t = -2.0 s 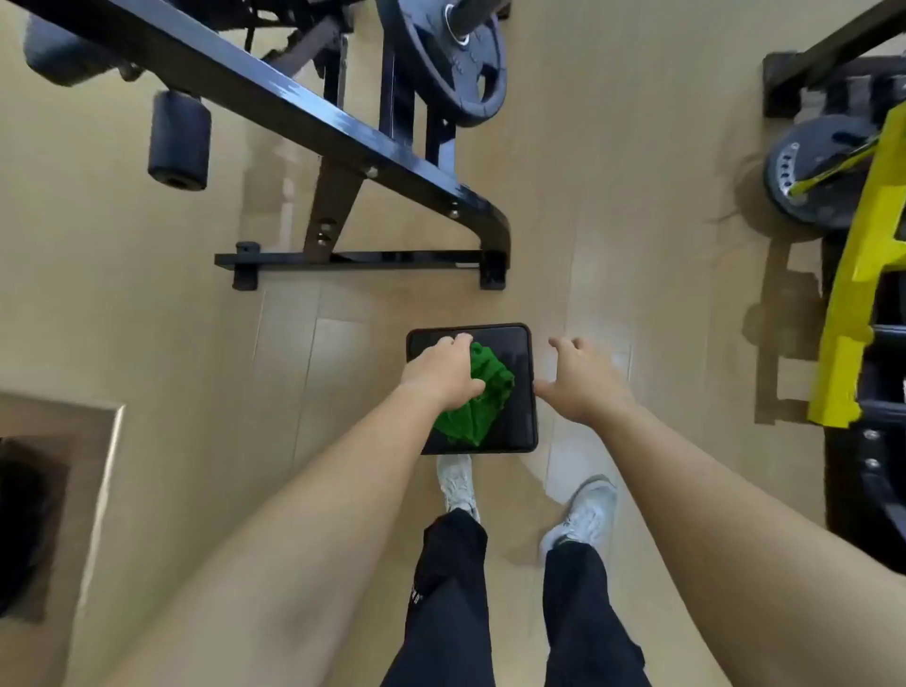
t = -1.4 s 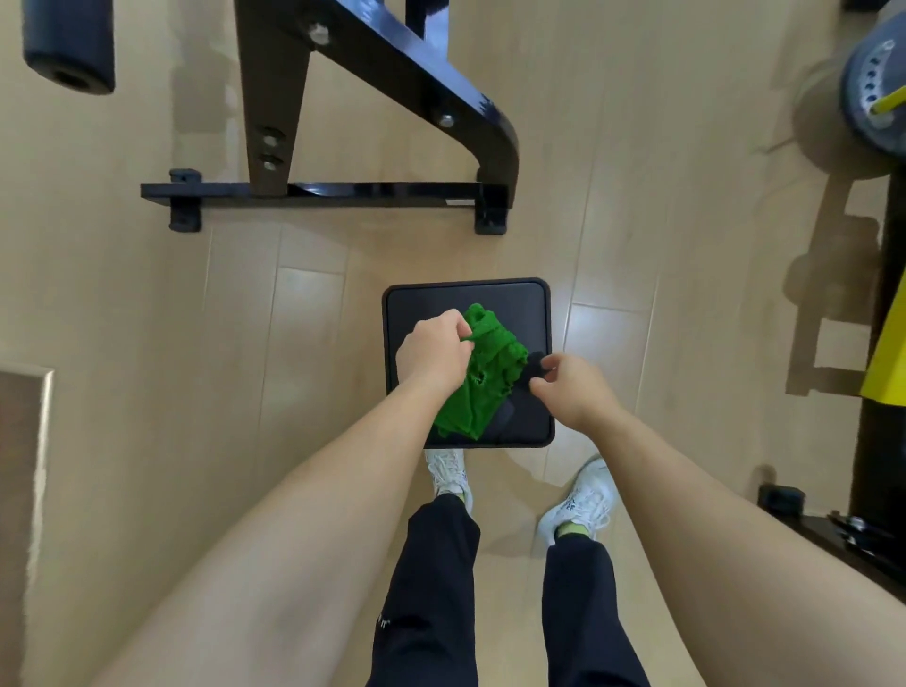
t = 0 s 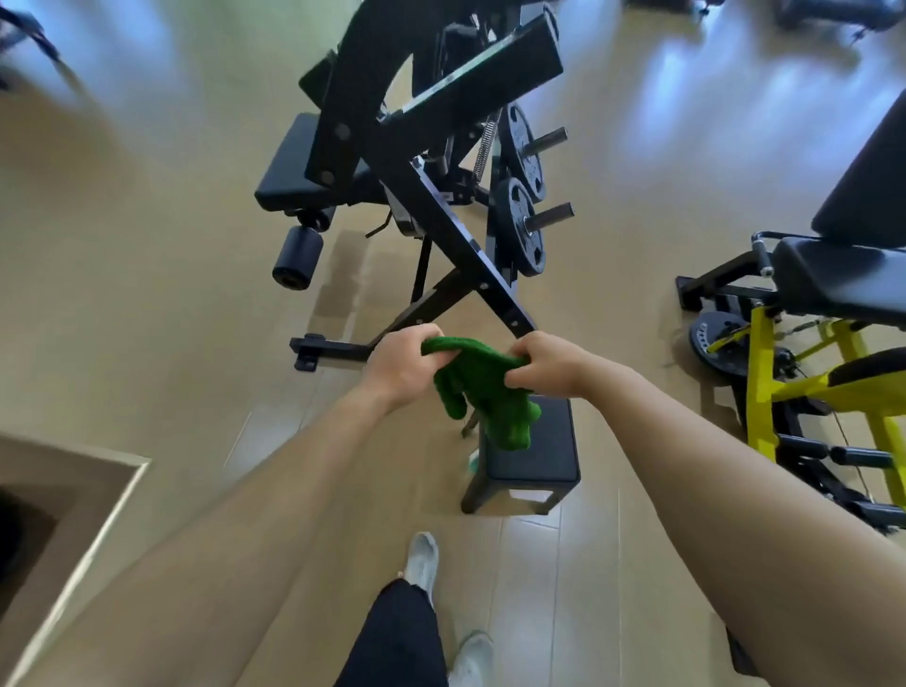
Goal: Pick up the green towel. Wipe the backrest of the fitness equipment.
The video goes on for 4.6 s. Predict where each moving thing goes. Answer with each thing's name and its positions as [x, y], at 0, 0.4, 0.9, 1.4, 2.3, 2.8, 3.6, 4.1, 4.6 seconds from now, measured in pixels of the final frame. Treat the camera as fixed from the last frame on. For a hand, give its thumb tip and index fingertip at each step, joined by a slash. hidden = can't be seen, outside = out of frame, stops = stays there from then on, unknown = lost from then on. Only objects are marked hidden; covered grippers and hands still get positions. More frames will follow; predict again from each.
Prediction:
green towel: [486, 390] [320, 351] [100, 218] [110, 97] outside outside outside outside outside
left hand: [457, 342]/[446, 360] [245, 247]/[259, 274] [32, 145]/[64, 179] [114, 66]/[133, 75] outside unknown
right hand: [506, 382]/[512, 385] [381, 302]/[397, 330] [159, 195]/[171, 214] [149, 76]/[151, 87] outside outside outside outside outside

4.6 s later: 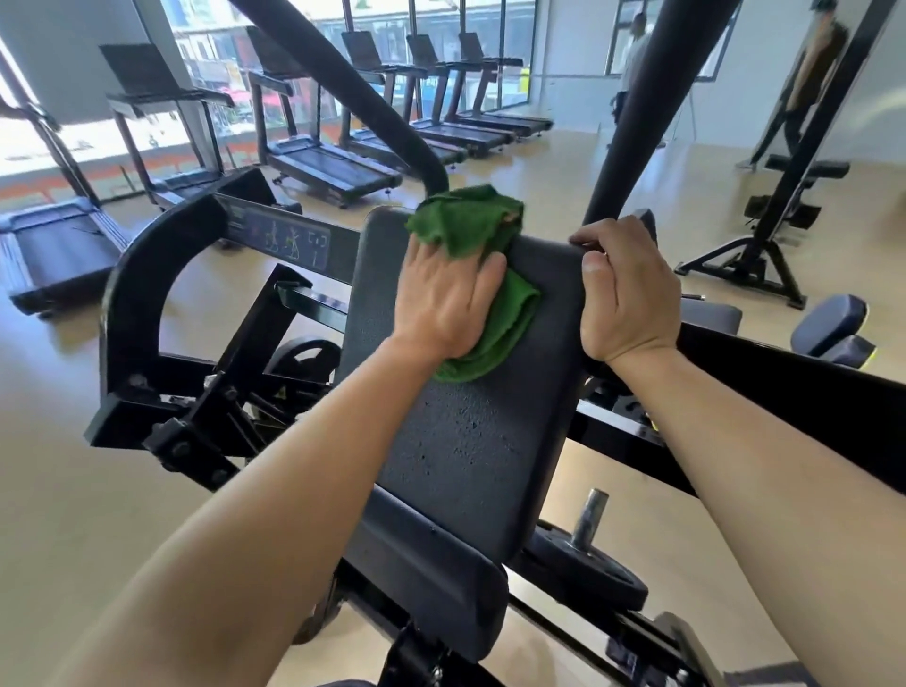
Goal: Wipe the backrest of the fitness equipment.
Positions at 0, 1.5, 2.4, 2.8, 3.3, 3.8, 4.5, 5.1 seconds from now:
green towel: [478, 276] [560, 326] [502, 344] [423, 363] [369, 386] [431, 480] [497, 399] [537, 391]
left hand: [483, 257]/[479, 242] [584, 234]/[575, 254] [522, 354]/[512, 308] [443, 359]/[405, 329] [353, 365]/[327, 349] [443, 481]/[425, 452] [546, 403]/[512, 358] [587, 447]/[560, 417]
right hand: [595, 251]/[574, 243] [604, 246]/[605, 188] [584, 281]/[597, 237] [585, 282]/[595, 240] [588, 280]/[598, 241] [588, 281]/[600, 241] [587, 277]/[597, 241] [588, 360]/[604, 294]

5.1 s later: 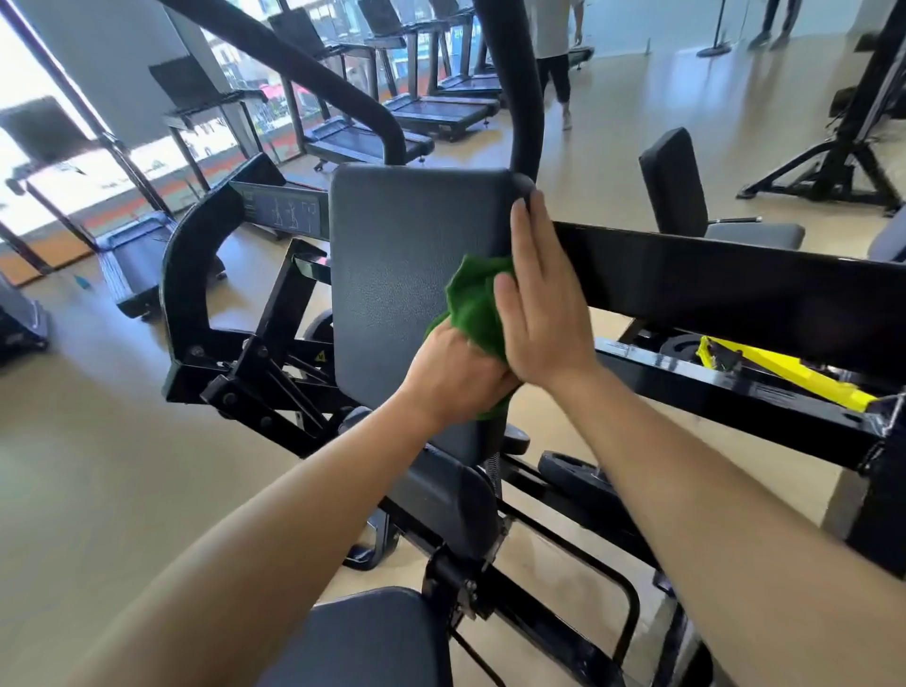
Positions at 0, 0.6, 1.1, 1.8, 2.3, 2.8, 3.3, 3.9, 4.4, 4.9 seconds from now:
green towel: [478, 309] [498, 243] [475, 280] [474, 311] [455, 437] [442, 450] [434, 452] [402, 440] [421, 452] [347, 416]
left hand: [523, 353]/[506, 332] [518, 258]/[509, 267] [479, 353]/[462, 302] [475, 366]/[452, 312] [436, 451]/[418, 430] [420, 441]/[444, 445] [415, 443]/[413, 442] [402, 431]/[411, 441] [426, 460]/[427, 459] [368, 428]/[364, 421]
right hand: [506, 272]/[522, 210] [532, 158]/[523, 173] [494, 300]/[513, 253] [476, 333]/[517, 288] [470, 452]/[510, 432] [450, 473]/[470, 458] [459, 476]/[460, 471] [411, 458]/[402, 443] [441, 471]/[445, 455] [354, 440]/[341, 432]

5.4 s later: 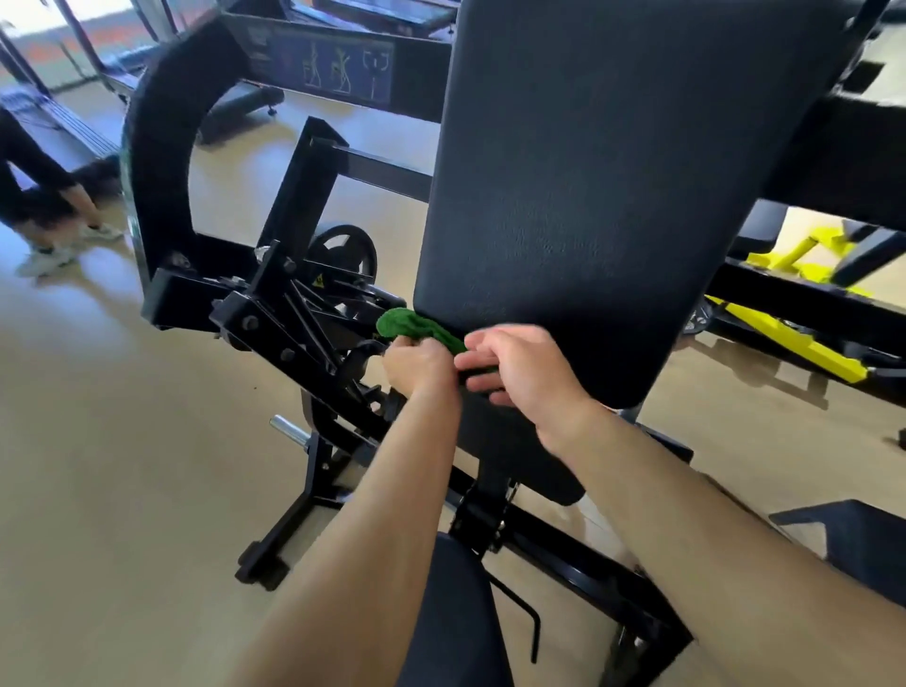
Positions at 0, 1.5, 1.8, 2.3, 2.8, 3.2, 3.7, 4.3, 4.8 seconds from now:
green towel: [420, 330] [411, 246] [424, 185] outside [534, 166] [491, 257] [546, 30] [446, 443] [431, 343]
left hand: [424, 348]/[433, 340] [408, 258]/[431, 250] [411, 192]/[429, 199] [462, 27]/[451, 4] [606, 201]/[602, 137] [563, 305]/[570, 244] [598, 84]/outside [422, 436]/[422, 405] [438, 358]/[439, 347]
right hand: [485, 340]/[462, 346] [515, 165]/[504, 92] [516, 167]/[503, 95] [611, 67]/outside [634, 88]/outside [556, 285]/[550, 195] [648, 141]/[691, 13] [460, 478]/[474, 414] [530, 446]/[523, 425]

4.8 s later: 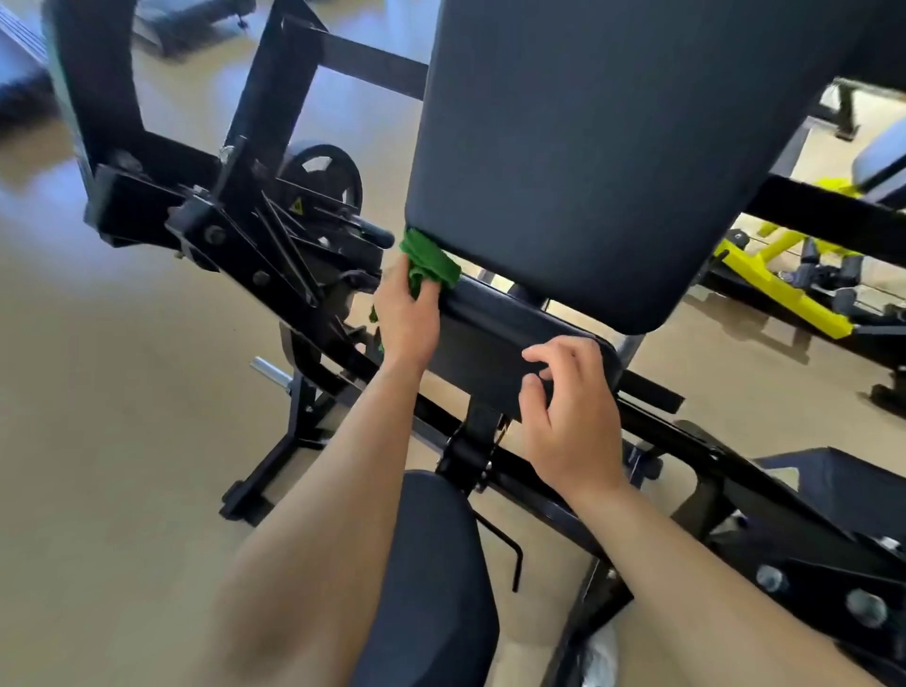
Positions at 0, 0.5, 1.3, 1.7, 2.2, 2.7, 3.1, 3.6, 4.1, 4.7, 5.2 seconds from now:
green towel: [425, 263] [517, 328] [564, 397] [512, 385] [517, 404] [459, 337] [422, 355] [409, 352] [441, 275] [390, 335] [464, 411]
left hand: [432, 281]/[434, 270] [570, 378]/[570, 342] [548, 412]/[531, 389] [504, 368]/[489, 368] [504, 395]/[504, 393] [443, 327]/[439, 323] [411, 349]/[408, 342] [396, 349]/[392, 339] [427, 270]/[438, 259] [389, 298]/[413, 323] [458, 399]/[468, 402]
right hand: [534, 374]/[527, 353] [622, 379]/[620, 349] [589, 406]/[610, 409] [539, 401]/[527, 395] [533, 432]/[531, 425] [468, 369]/[466, 372] [427, 377]/[432, 375] [417, 373]/[414, 369] [430, 307]/[420, 288] [462, 409]/[453, 398] [496, 454]/[487, 447]

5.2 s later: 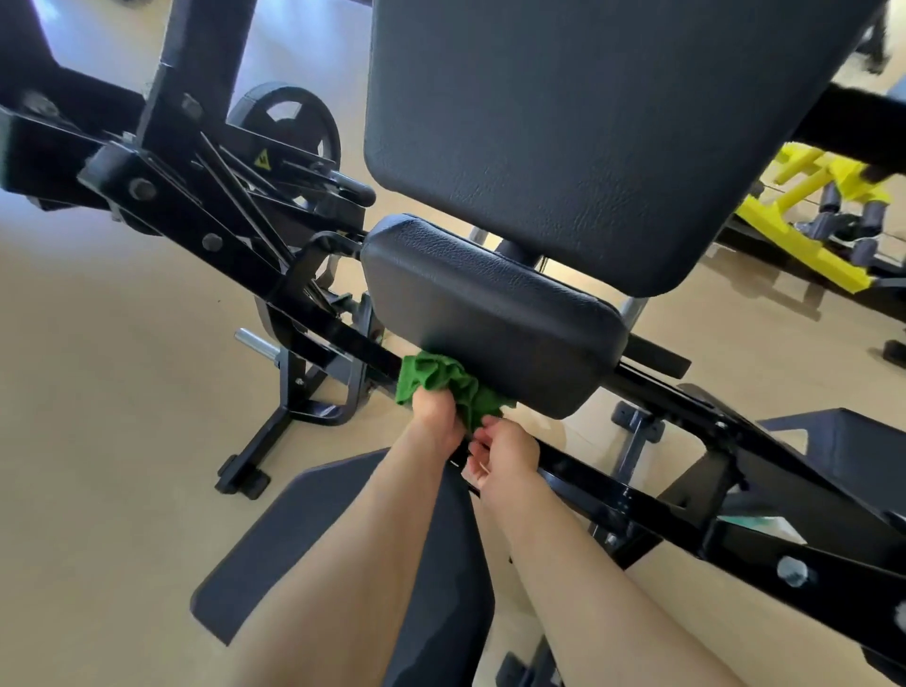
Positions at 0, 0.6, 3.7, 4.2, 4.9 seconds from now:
green towel: [450, 387] [549, 415] [571, 656] outside outside
left hand: [444, 373]/[454, 377] [533, 433]/[533, 434] unknown
right hand: [486, 433]/[476, 426] [606, 397]/[565, 373] [575, 621]/[539, 614] outside outside

